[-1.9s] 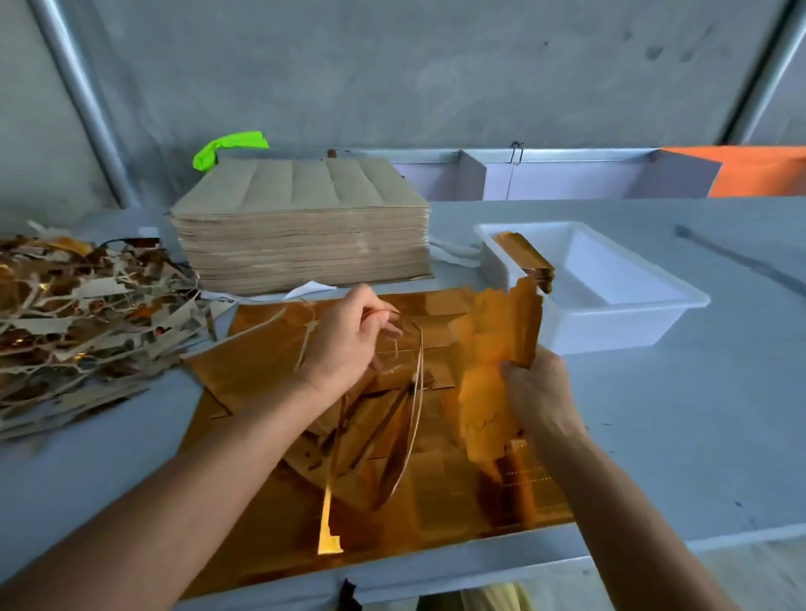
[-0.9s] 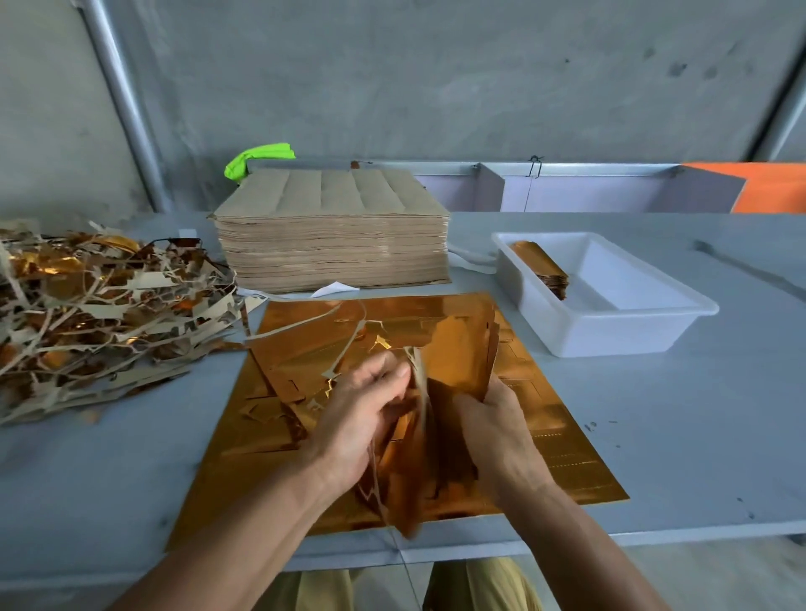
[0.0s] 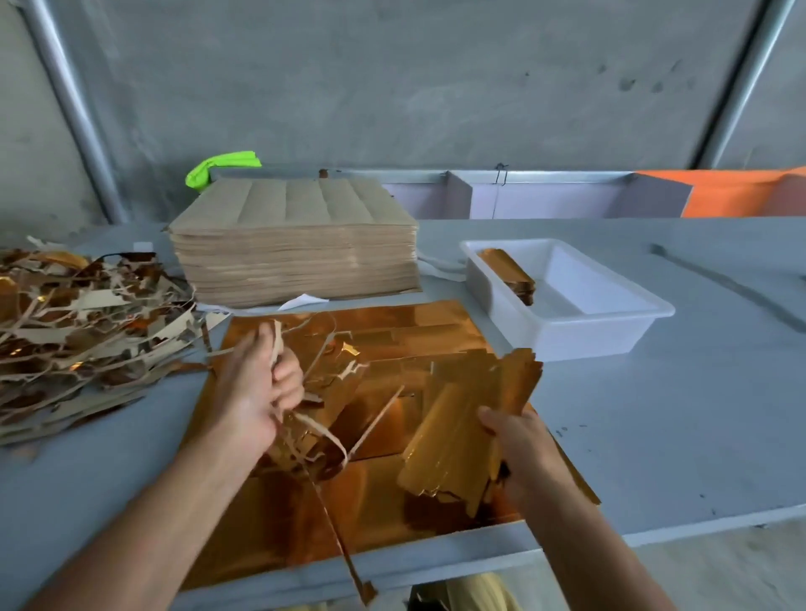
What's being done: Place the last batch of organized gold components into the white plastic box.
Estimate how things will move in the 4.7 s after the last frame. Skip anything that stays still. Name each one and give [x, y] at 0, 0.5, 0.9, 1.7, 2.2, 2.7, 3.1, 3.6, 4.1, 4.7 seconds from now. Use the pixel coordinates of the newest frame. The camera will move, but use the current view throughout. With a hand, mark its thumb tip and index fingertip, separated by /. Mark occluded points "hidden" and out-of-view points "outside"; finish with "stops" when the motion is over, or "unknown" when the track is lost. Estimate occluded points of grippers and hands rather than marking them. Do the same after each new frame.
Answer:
bunch of gold die-cut card pieces: [470, 425] [448, 434] [431, 432] [427, 405] [501, 385] [450, 378] [463, 382] [467, 385] [432, 347] [491, 357]
gold card offcut frame strips: [315, 409] [299, 431] [313, 427] [311, 408] [302, 407] [323, 397] [327, 394] [323, 396] [338, 386] [348, 377]
left hand: [266, 325]/[283, 343] [373, 488]/[327, 448] [383, 443]/[348, 439] [412, 405]/[412, 391] [321, 447]/[326, 431] [365, 428]/[398, 373] [374, 405]/[335, 418] [419, 384]/[398, 375] [432, 401]/[431, 379] [319, 378]/[324, 369]
right hand: [474, 405]/[473, 405] [452, 414]/[439, 431] [438, 401]/[426, 407] [401, 377]/[383, 404] [508, 362]/[513, 364] [458, 357]/[451, 380] [473, 360]/[472, 381] [474, 361]/[469, 380] [433, 340]/[438, 380] [483, 350]/[484, 362]

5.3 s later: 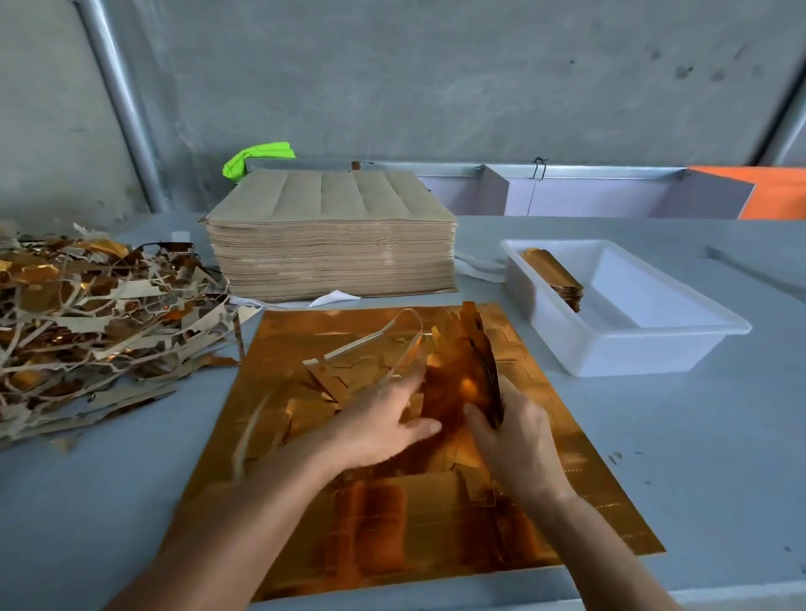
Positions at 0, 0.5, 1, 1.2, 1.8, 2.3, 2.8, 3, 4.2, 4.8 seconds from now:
bunch of gold die-cut card pieces: [466, 378] [535, 393] [460, 373] [467, 378] [540, 376] [475, 370] [474, 364] [457, 365] [513, 379] [501, 381]
gold card offcut frame strips: [359, 384] [377, 382] [362, 393] [357, 388] [324, 381] [357, 380] [357, 373] [411, 356] [348, 431] [199, 307]
left hand: [444, 426]/[442, 361] [417, 419]/[397, 362] [438, 367]/[430, 373] [431, 370]/[434, 373] [310, 331]/[307, 338] [377, 338]/[378, 353] [387, 313]/[380, 346] [436, 337]/[433, 362] [375, 466]/[388, 383] [161, 242]/[166, 226]
right hand: [458, 397]/[463, 404] [523, 382]/[541, 388] [448, 371]/[445, 371] [442, 363]/[428, 374] [535, 368]/[545, 361] [475, 368]/[502, 303] [480, 361]/[511, 279] [451, 362]/[466, 294] [520, 352]/[530, 348] [509, 357]/[519, 352]

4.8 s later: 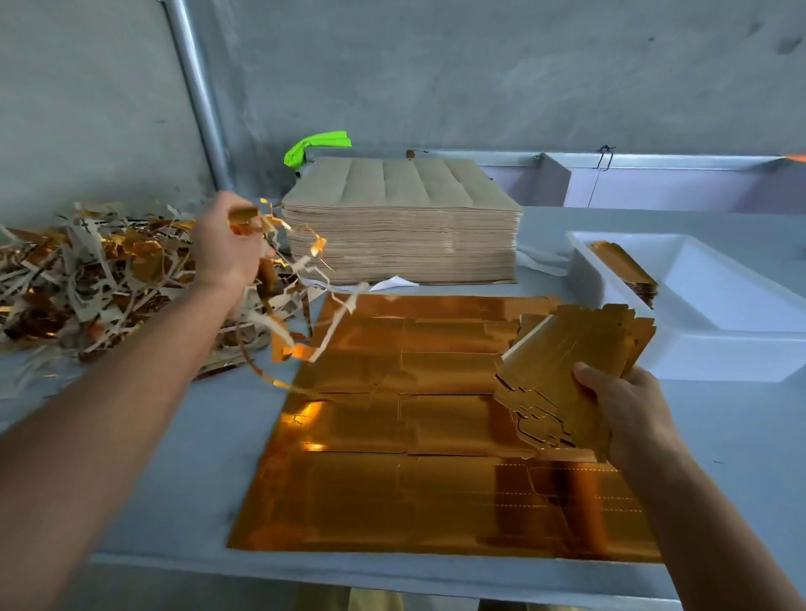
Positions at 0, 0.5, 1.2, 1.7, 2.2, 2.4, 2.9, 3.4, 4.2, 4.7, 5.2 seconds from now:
bunch of gold die-cut card pieces: [569, 375] [524, 373] [362, 303] [437, 325] [453, 327] [461, 329] [463, 355] [462, 358] [471, 357] [459, 360] [461, 358]
gold card offcut frame strips: [287, 283] [298, 347] [134, 195] [135, 273] hidden hidden hidden hidden hidden hidden hidden
left hand: [253, 224]/[257, 208] [304, 312]/[314, 307] [99, 130]/[58, 86] [327, 273]/[305, 237] [464, 342]/[452, 322] [468, 351]/[452, 324] [436, 339]/[458, 324] [450, 357]/[460, 338] [460, 355]/[460, 330] [436, 321]/[436, 325] [430, 315]/[437, 329]
right hand: [580, 351]/[590, 347] [525, 350]/[531, 344] [367, 281]/[378, 263] [437, 321]/[446, 296] [456, 331]/[446, 324] [479, 315]/[453, 315] [524, 300]/[537, 266] [476, 315]/[491, 304] [510, 312]/[508, 333] [499, 320]/[489, 335] [502, 321]/[495, 336]

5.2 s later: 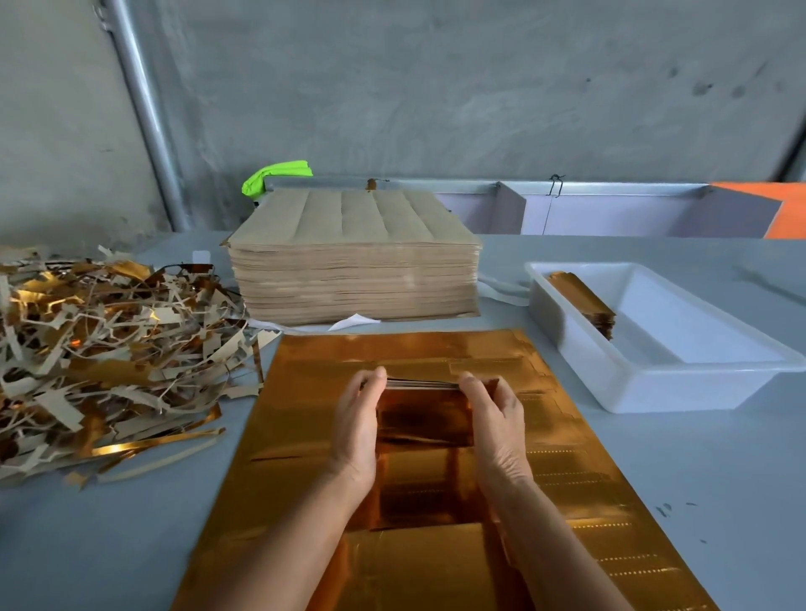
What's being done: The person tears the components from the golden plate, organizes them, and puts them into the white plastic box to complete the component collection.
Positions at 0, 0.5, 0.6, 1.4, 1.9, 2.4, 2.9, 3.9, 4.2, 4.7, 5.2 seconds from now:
bunch of gold die-cut card pieces: [423, 409] [425, 393] [425, 379] [439, 372] [441, 344] [434, 364] [488, 319] [578, 287] [575, 287] [569, 287] [572, 279]
left hand: [388, 364]/[397, 378] [411, 395]/[398, 372] [404, 389]/[390, 370] [422, 390]/[428, 381] [413, 357]/[418, 347] [415, 359]/[416, 359] [469, 311]/[468, 316] [569, 300]/[571, 303] [571, 305]/[573, 310] [571, 314]/[561, 307] [572, 288]/[571, 295]
right hand: [464, 368]/[458, 383] [460, 351]/[458, 373] [451, 349]/[465, 349] [443, 396]/[437, 368] [455, 357]/[445, 343] [452, 377]/[440, 362] [509, 323]/[510, 305] [608, 308]/[598, 301] [597, 307]/[593, 307] [591, 318]/[580, 321] [579, 303]/[565, 289]

